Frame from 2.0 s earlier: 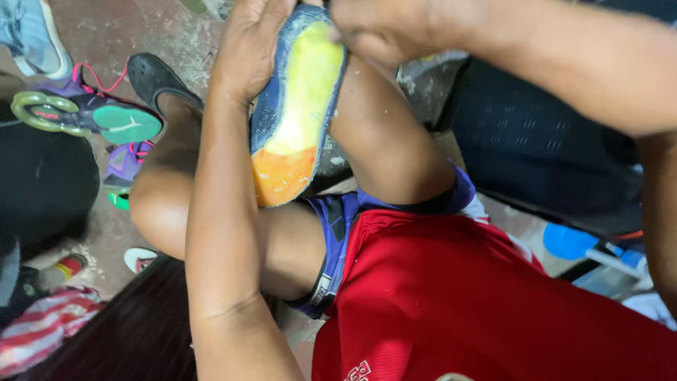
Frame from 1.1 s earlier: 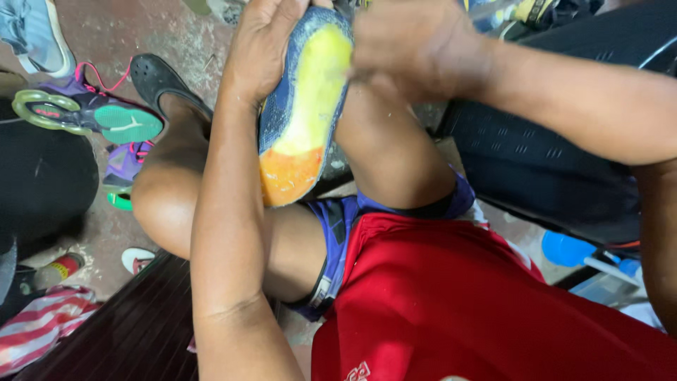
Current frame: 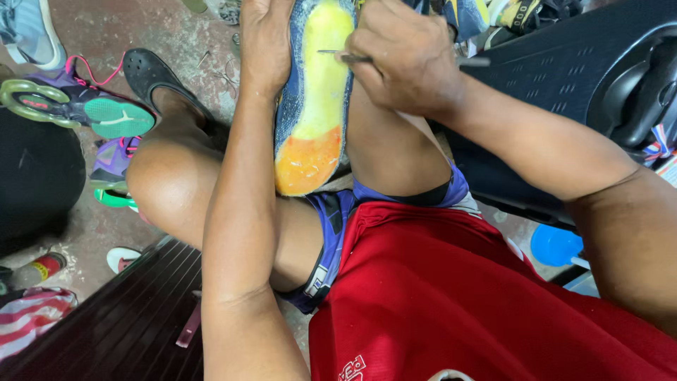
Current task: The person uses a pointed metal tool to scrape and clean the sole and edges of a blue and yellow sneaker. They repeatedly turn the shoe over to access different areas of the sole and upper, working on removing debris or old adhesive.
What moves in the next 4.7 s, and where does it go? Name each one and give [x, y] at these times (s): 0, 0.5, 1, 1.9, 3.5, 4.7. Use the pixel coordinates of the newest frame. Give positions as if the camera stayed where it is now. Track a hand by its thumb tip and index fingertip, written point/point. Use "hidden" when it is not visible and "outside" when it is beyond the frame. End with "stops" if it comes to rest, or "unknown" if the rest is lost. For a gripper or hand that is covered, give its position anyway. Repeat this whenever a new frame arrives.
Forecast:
blue and yellow sneaker: [316, 87] [285, 69] [254, 50] [227, 7] [181, 37] [197, 4]
metal scissors: [391, 58] [376, 44] outside outside [339, 51] [309, 13]
right hand: [354, 51]/[360, 45] [357, 57]/[371, 51] [350, 25]/[365, 11] outside outside/[305, 2] [304, 19]/outside

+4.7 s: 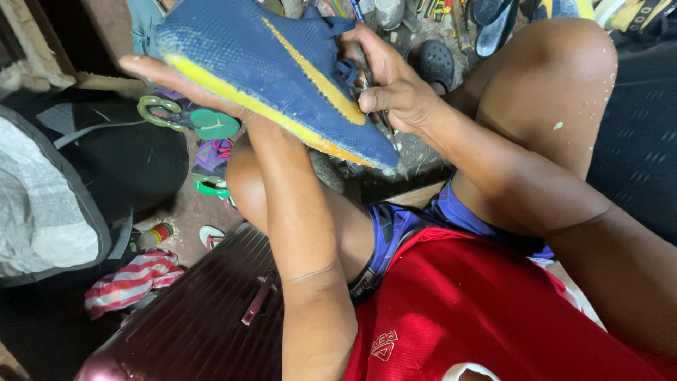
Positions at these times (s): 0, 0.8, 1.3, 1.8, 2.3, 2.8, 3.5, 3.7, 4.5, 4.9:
blue and yellow sneaker: [273, 79] [402, 1] [407, 8] [433, 3] [449, 11] [441, 12] [441, 25] [440, 20] [411, 11] [361, 16]
metal scissors: [370, 85] hidden hidden hidden hidden hidden hidden hidden hidden [416, 39]
left hand: [138, 60]/[194, 4] [426, 88]/[391, 14] [460, 122]/[411, 11] [459, 167]/[444, 96] [474, 182]/[458, 126] [462, 162]/[434, 122] [431, 95]/[417, 76] [427, 104]/[415, 91] [337, 43]/[333, 20] [359, 26]/outside
right hand: [362, 101]/[333, 40] outside outside outside outside outside outside outside outside [403, 44]/outside

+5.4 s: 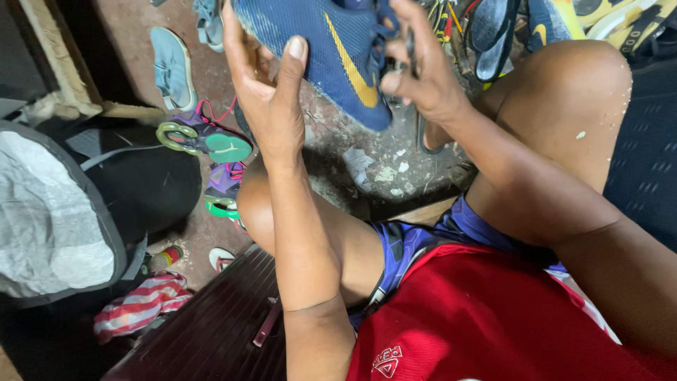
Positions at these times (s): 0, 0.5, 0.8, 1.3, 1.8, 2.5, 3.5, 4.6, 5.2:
blue and yellow sneaker: [323, 48] [343, 30] [341, 26] [368, 23] [334, 37] [290, 50] [294, 92] [328, 83] [327, 86]
metal scissors: [410, 61] [445, 76] [449, 77] [450, 74] [442, 87] [419, 77] [439, 98] [462, 81] [460, 92]
left hand: [299, 46]/[236, 7] [352, 79]/[303, 28] [344, 80]/[317, 49] [332, 68]/[289, 41] [292, 36]/[262, 12] [194, 57]/[170, 24] [142, 90]/[161, 68] [145, 94]/[186, 78] [151, 100]/[198, 93]
right hand: [390, 80]/[394, 3] [512, 24]/[427, 14] [515, 23]/[437, 25] [502, 52]/[446, 24] [504, 65]/[413, 44] [422, 122]/[391, 72] [417, 88]/[394, 68] [429, 78]/[415, 61] [422, 84]/[410, 62]

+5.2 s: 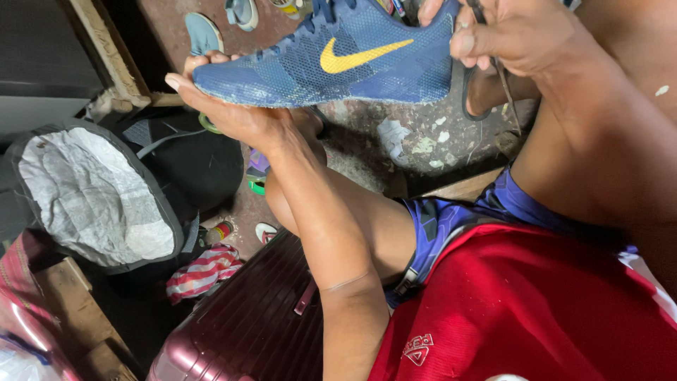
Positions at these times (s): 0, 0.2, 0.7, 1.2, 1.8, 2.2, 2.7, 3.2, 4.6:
blue and yellow sneaker: [338, 58] [341, 61] [346, 64] [336, 56] [314, 44] [317, 35] [307, 26] outside outside
metal scissors: [493, 51] [499, 57] [506, 60] [503, 50] [426, 77] [424, 64] [449, 32] outside hidden
left hand: [169, 89]/[212, 78] [167, 92]/[215, 71] [173, 99]/[216, 70] [152, 102]/[201, 101] [184, 70]/[207, 43] [177, 75]/[195, 45] [171, 97]/[202, 88] [173, 90]/[183, 61] [220, 70]/[238, 14]
right hand: [446, 46]/[433, 20] [460, 35]/[440, 20] [477, 24]/[448, 19] [498, 9]/[490, 12] [395, 11]/[393, 29] [393, 41]/[403, 32] [422, 14]/outside outside unknown

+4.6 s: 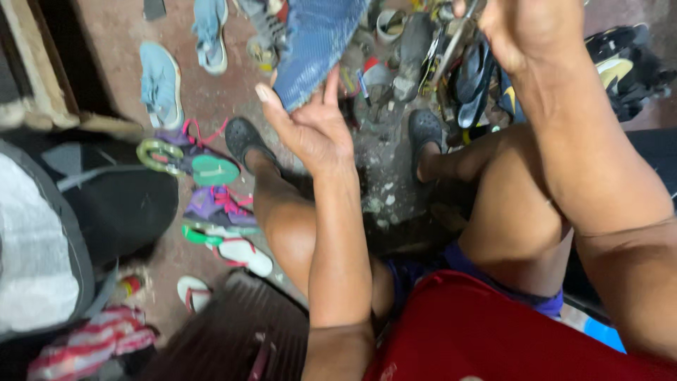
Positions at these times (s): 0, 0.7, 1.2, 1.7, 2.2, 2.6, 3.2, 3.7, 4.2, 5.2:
blue and yellow sneaker: [317, 37] [343, 36] [360, 44] [353, 50] [350, 51] [349, 55] [348, 55] [348, 58] stops
left hand: [258, 94]/[279, 54] [265, 85]/[300, 50] [279, 78]/[321, 59] [278, 75]/[323, 56] [278, 77]/[321, 61] [281, 76]/[318, 60] [278, 77]/[315, 58] [285, 76]/[319, 65] [284, 79]/[318, 63] [291, 76]/[325, 64]

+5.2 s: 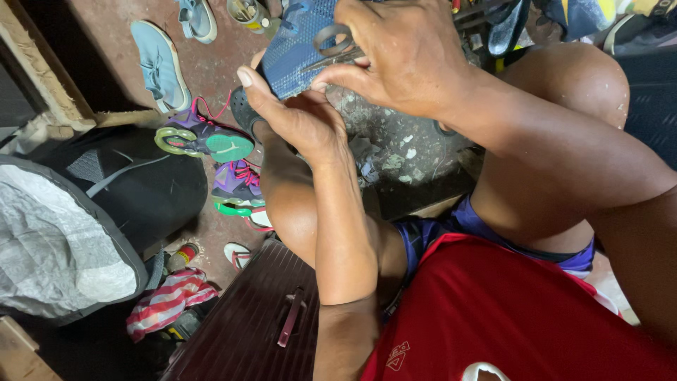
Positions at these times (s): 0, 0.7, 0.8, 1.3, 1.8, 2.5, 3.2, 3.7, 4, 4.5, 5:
blue and yellow sneaker: [301, 40] [299, 42] [301, 42] [294, 42] [296, 41] [294, 42] [278, 31] outside outside outside outside
metal scissors: [365, 47] [355, 50] [355, 58] [350, 46] [356, 50] [350, 46] [402, 30] outside outside outside outside
left hand: [239, 79]/[277, 51] [238, 78]/[278, 50] [238, 76]/[279, 50] [240, 84]/[284, 56] [240, 79]/[282, 50] [238, 81]/[284, 52] [226, 91]/[243, 51] [204, 106]/[223, 34] [206, 107]/[230, 39] [212, 106]/[239, 39] [214, 107]/[234, 48]
right hand: [327, 85]/[352, 31] [320, 91]/[352, 47] [319, 92]/[351, 49] [322, 82]/[344, 41] [320, 82]/[337, 28] [319, 84]/[334, 33] [348, 29]/[369, 22] outside outside outside outside

